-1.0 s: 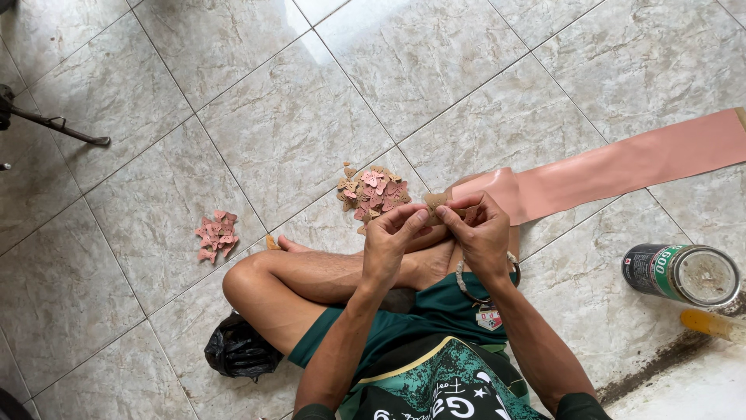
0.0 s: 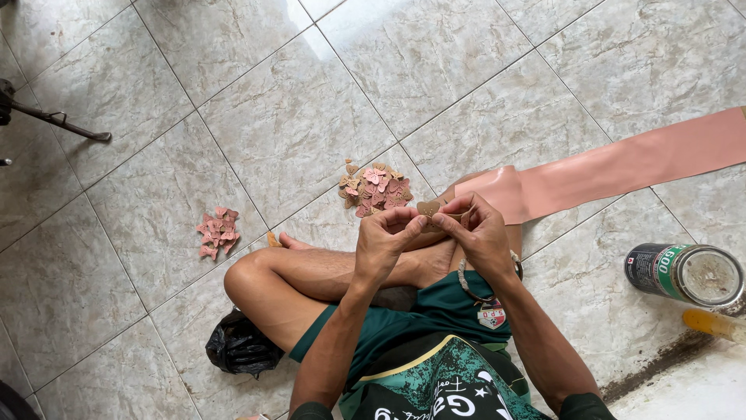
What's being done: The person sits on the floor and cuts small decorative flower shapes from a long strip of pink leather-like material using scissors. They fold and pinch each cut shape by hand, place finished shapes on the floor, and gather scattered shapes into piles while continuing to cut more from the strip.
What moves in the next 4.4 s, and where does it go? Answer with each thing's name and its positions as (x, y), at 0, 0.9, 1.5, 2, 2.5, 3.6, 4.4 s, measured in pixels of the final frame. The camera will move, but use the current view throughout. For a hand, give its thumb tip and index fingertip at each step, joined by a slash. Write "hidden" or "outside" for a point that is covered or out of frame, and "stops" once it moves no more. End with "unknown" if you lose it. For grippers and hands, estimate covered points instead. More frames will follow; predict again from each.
small pink leather flower cutout: (429, 211) (431, 211) (425, 207) (424, 206) (422, 209) (430, 206) (380, 230)
left hand: (422, 221)/(423, 215) (427, 221)/(428, 213) (421, 216)/(417, 200) (419, 212)/(418, 200) (419, 214)/(410, 199) (422, 219)/(409, 193) (375, 240)/(375, 235)
right hand: (437, 220)/(444, 212) (443, 215)/(445, 208) (436, 214)/(440, 208) (435, 214)/(439, 204) (433, 220)/(436, 209) (439, 210)/(440, 203) (392, 236)/(401, 221)

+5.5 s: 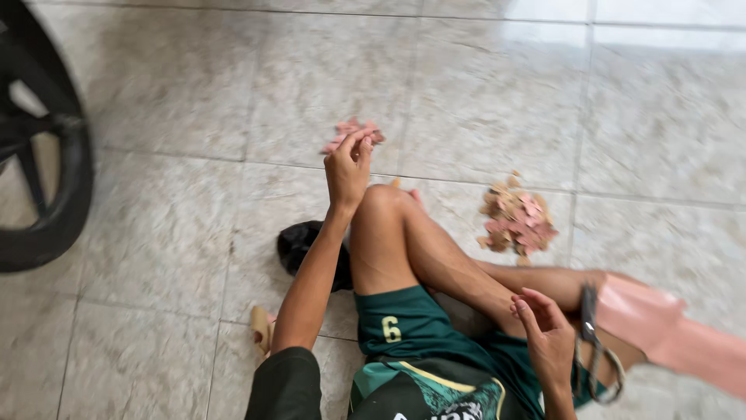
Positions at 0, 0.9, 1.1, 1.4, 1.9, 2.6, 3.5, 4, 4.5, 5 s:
scissors with wrapped handles: (592, 337) (596, 396) (584, 396) (592, 379) (593, 377) (594, 376) (589, 374) (602, 364) (606, 354) (611, 346)
long pink leather strip: (705, 350) (725, 362) (724, 362) (720, 361) (718, 360) (719, 359) (719, 360) stops
left hand: (367, 138)/(368, 132) (610, 319)/(613, 310) (625, 330)/(629, 307) (629, 338)/(637, 308) (632, 339)/(638, 308) (632, 338)/(637, 307) (633, 340)/(640, 298) (638, 341)/(644, 292) (639, 344)/(648, 294) (639, 346)/(652, 297)
right hand: (519, 301)/(522, 287) (600, 397)/(591, 398) (604, 400)/(578, 407) (617, 381)/(587, 389) (617, 380)/(587, 388) (615, 379)/(587, 389) (608, 373)/(588, 393) (626, 363)/(601, 382) (633, 356)/(603, 369) (637, 349)/(608, 366)

